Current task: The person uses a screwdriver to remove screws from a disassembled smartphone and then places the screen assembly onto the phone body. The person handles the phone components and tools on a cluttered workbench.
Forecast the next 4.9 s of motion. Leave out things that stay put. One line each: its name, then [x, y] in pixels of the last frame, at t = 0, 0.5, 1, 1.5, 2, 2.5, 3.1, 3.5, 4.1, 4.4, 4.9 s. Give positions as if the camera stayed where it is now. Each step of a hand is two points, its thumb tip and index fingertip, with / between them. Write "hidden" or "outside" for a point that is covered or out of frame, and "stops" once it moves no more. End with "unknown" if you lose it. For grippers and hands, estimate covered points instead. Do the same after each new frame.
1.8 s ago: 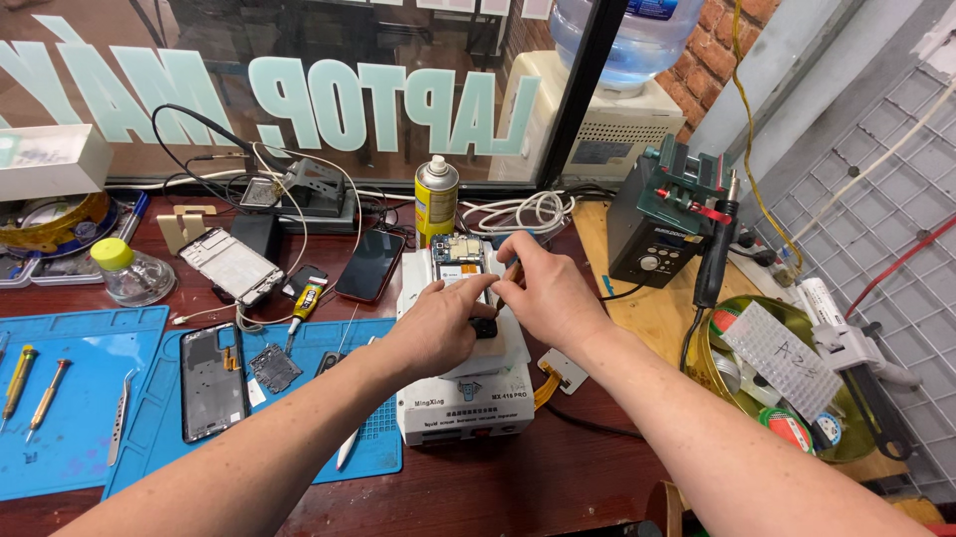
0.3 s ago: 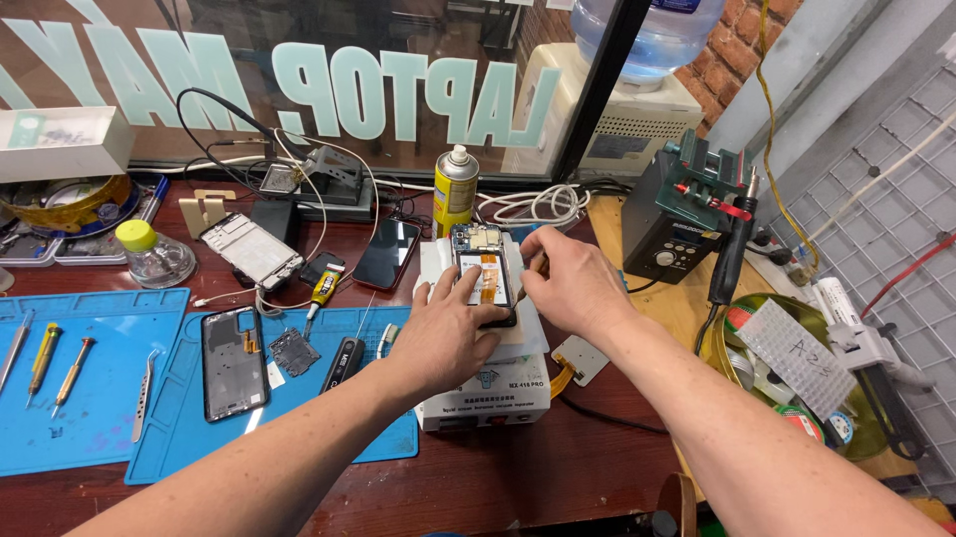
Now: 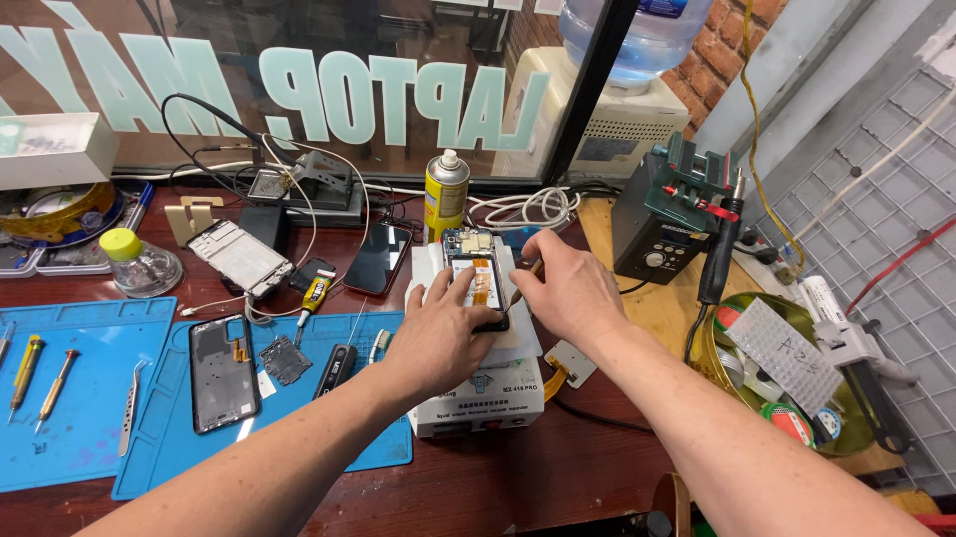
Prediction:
gold precision screwdriver: [526, 279] [520, 274] [513, 266] [511, 253] [522, 262] [526, 256] [520, 237] [529, 243] [527, 253] [508, 249] [492, 273]
left hand: [487, 342]/[496, 320] [492, 352]/[495, 323] [496, 344]/[495, 318] [421, 264]/[427, 255] [437, 272]/[439, 266] [412, 251]/[412, 242] [446, 262]/[452, 248] [457, 266]/[463, 256] [456, 272]/[462, 264] [453, 279]/[452, 268] [435, 324]/[478, 273]
right hand: [520, 276]/[536, 258] [509, 276]/[525, 257] [506, 269]/[514, 244] [500, 249]/[511, 228] [507, 258]/[524, 233] [517, 247]/[536, 224] [520, 226]/[533, 203] [529, 232]/[544, 207] [524, 242]/[539, 215] [500, 248]/[504, 212] [488, 273]/[483, 241]

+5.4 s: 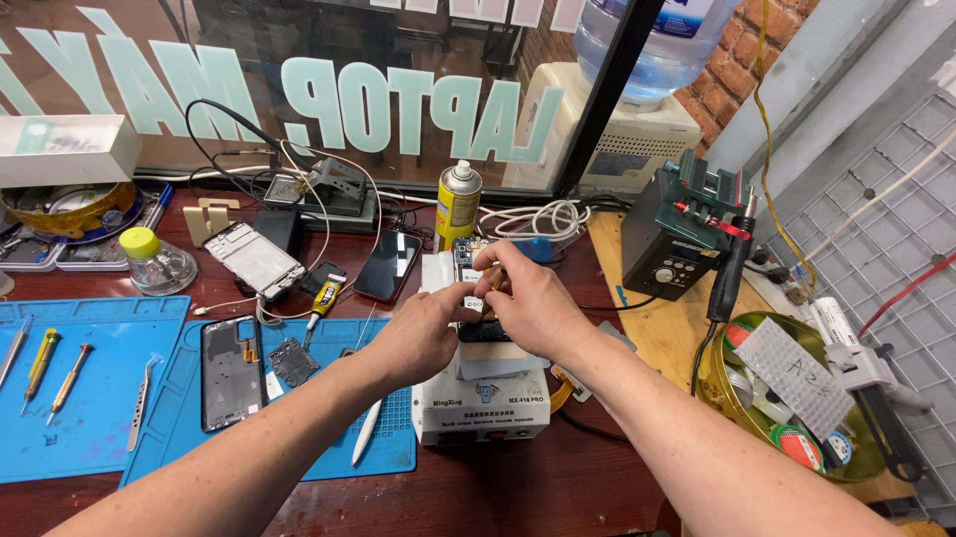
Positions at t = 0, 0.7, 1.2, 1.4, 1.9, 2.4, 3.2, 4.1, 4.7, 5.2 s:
gold precision screwdriver: [494, 283] [495, 280] [494, 276] [489, 273] [512, 272] [526, 272] [530, 280] [514, 247] [517, 256] [486, 279]
left hand: [442, 334]/[477, 291] [446, 343]/[477, 329] [446, 356]/[477, 329] [443, 330]/[465, 309] [443, 286]/[446, 277] [441, 288]/[433, 280] [410, 271]/[412, 275] [443, 261]/[451, 250] [447, 273]/[453, 262] [448, 315]/[457, 283]
right hand: [487, 291]/[480, 266] [487, 287]/[493, 268] [489, 276]/[490, 264] [482, 280]/[485, 258] [508, 258]/[520, 239] [519, 260]/[531, 246] [525, 268]/[537, 254] [511, 235]/[523, 211] [515, 246]/[523, 223] [483, 274]/[480, 243]

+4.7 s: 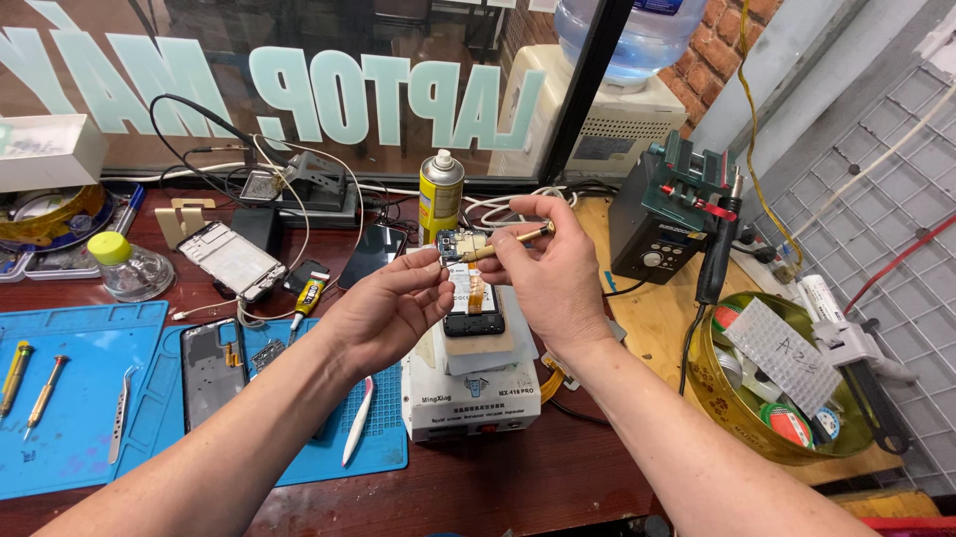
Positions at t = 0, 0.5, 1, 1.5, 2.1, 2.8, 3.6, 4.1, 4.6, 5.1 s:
gold precision screwdriver: [502, 245] [471, 269] [464, 269] [461, 266] [457, 264] [459, 266] [495, 266] [487, 266] [491, 266] [495, 272]
left hand: [432, 264]/[438, 253] [435, 307]/[443, 275] [411, 327]/[451, 277] [427, 330]/[442, 280] [458, 329]/[435, 299] [458, 328]/[438, 302] [422, 271]/[420, 277] [407, 285]/[409, 287] [414, 280]/[419, 275] [417, 281]/[419, 277]
right hand: [499, 235]/[506, 210] [467, 265]/[463, 232] [460, 274]/[452, 247] [452, 277]/[445, 250] [449, 276]/[449, 253] [447, 277]/[451, 250] [488, 259]/[499, 244] [480, 258]/[489, 244] [482, 263]/[491, 249] [485, 265]/[495, 252]

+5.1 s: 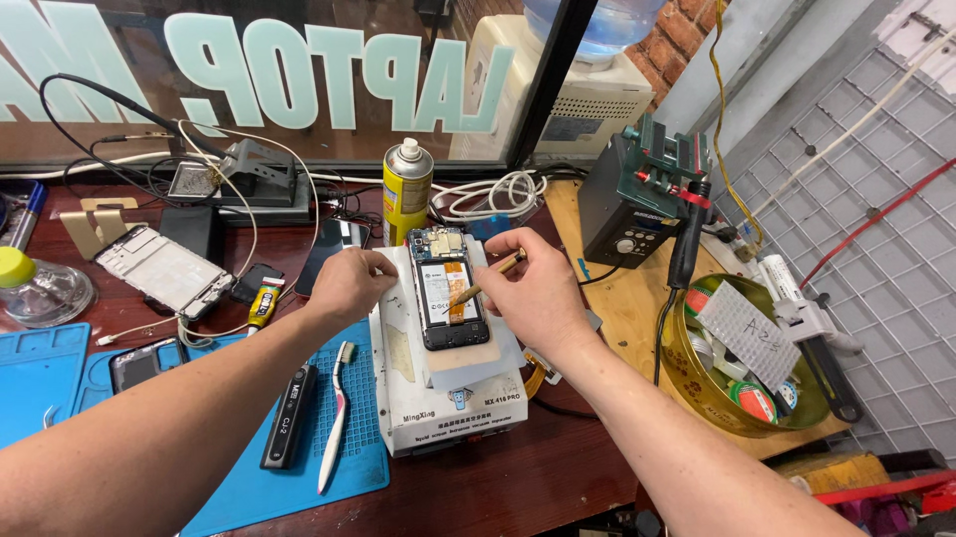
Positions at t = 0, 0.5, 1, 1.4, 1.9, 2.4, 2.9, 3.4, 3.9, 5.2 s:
gold precision screwdriver: [488, 277] [498, 271] [480, 228] [477, 239] [485, 255] [490, 278] [478, 291] [465, 295] [473, 286] [522, 272]
left hand: [393, 282]/[394, 277] [379, 262]/[380, 266] [378, 257]/[390, 244] [400, 263]/[407, 250] [418, 280]/[422, 267] [423, 339]/[465, 276] [419, 359]/[475, 282] [404, 371]/[441, 334] [409, 378]/[443, 330] [390, 273]/[392, 268]
right hand: [477, 271]/[486, 255] [491, 262]/[502, 239] [475, 224]/[487, 199] [476, 231]/[484, 205] [479, 251]/[480, 215] [483, 281]/[481, 250] [472, 293]/[467, 267] [462, 295]/[456, 272] [469, 292]/[465, 265] [510, 262]/[518, 247]

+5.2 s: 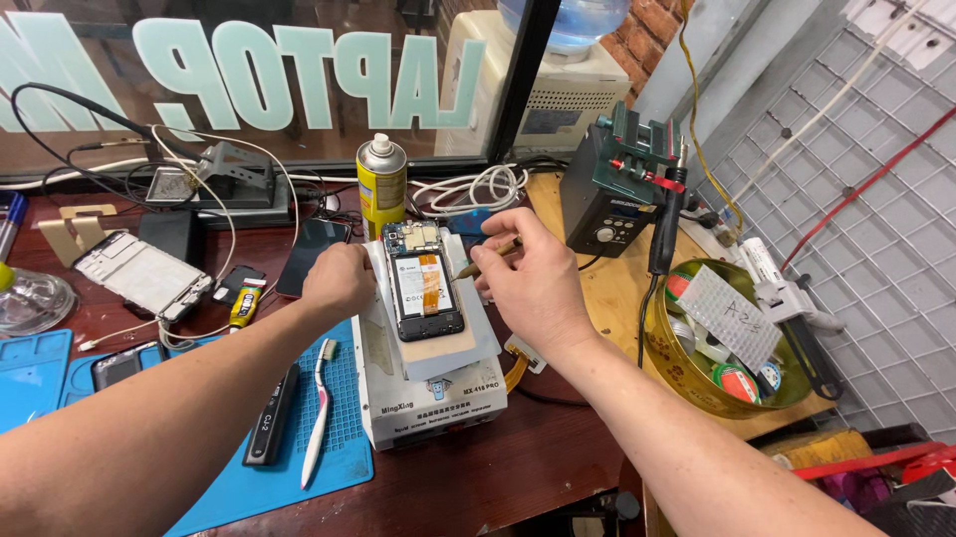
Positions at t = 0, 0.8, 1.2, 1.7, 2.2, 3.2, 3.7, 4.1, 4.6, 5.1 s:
gold precision screwdriver: [487, 260] [424, 233] [426, 247] [430, 249] [431, 246] [408, 280] [405, 276] [406, 283] [409, 284] [424, 282]
left hand: [366, 271]/[369, 267] [348, 279]/[359, 274] [349, 277]/[358, 273] [356, 282]/[360, 279] [353, 279]/[357, 275] [365, 359]/[396, 288] [369, 370]/[394, 291] [371, 372]/[393, 296] [395, 366]/[390, 310] [400, 365]/[398, 318]
right hand: [474, 250]/[482, 236] [418, 216]/[426, 200] [424, 228]/[427, 211] [426, 236]/[422, 212] [427, 232]/[423, 210] [403, 283]/[390, 258] [398, 287]/[390, 266] [400, 299]/[398, 280] [404, 294]/[400, 267] [417, 289]/[423, 266]

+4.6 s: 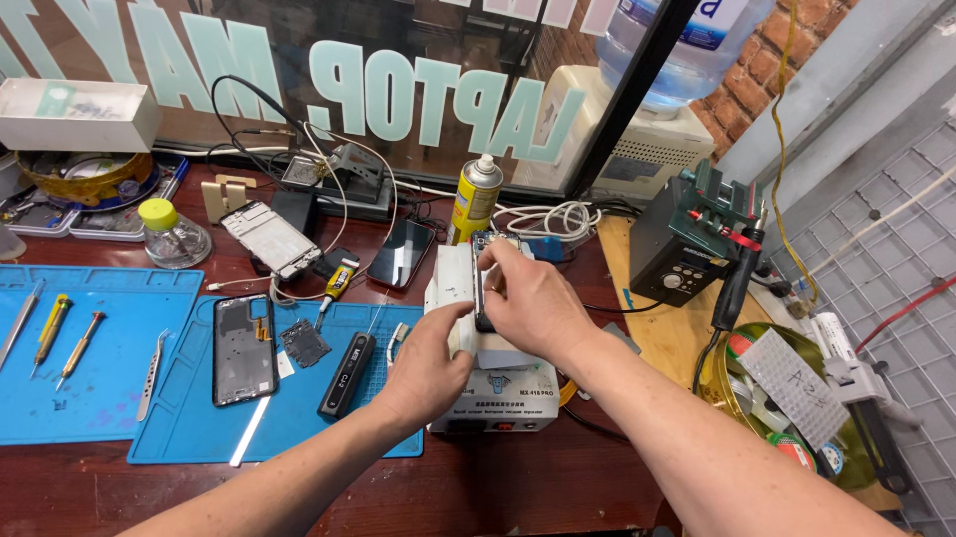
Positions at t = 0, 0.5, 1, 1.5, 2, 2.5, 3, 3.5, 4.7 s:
gold precision screwdriver: [491, 280] [503, 283] [500, 282] [494, 281] [492, 277] [529, 280] [547, 280] [552, 283] [551, 250]
left hand: [461, 352]/[466, 304] [464, 353]/[470, 313] [463, 351]/[468, 316] [451, 336]/[468, 320] [444, 330]/[459, 323] [444, 280]/[445, 272] [452, 276]/[447, 274] [439, 271]/[434, 270] [458, 261]/[474, 249]
right hand: [485, 288]/[486, 265] [495, 288]/[504, 270] [492, 283]/[490, 270] [485, 289]/[486, 275] [485, 283]/[494, 267] [524, 274]/[533, 263] [545, 272]/[553, 264] [550, 275]/[559, 265] [547, 241]/[556, 222]

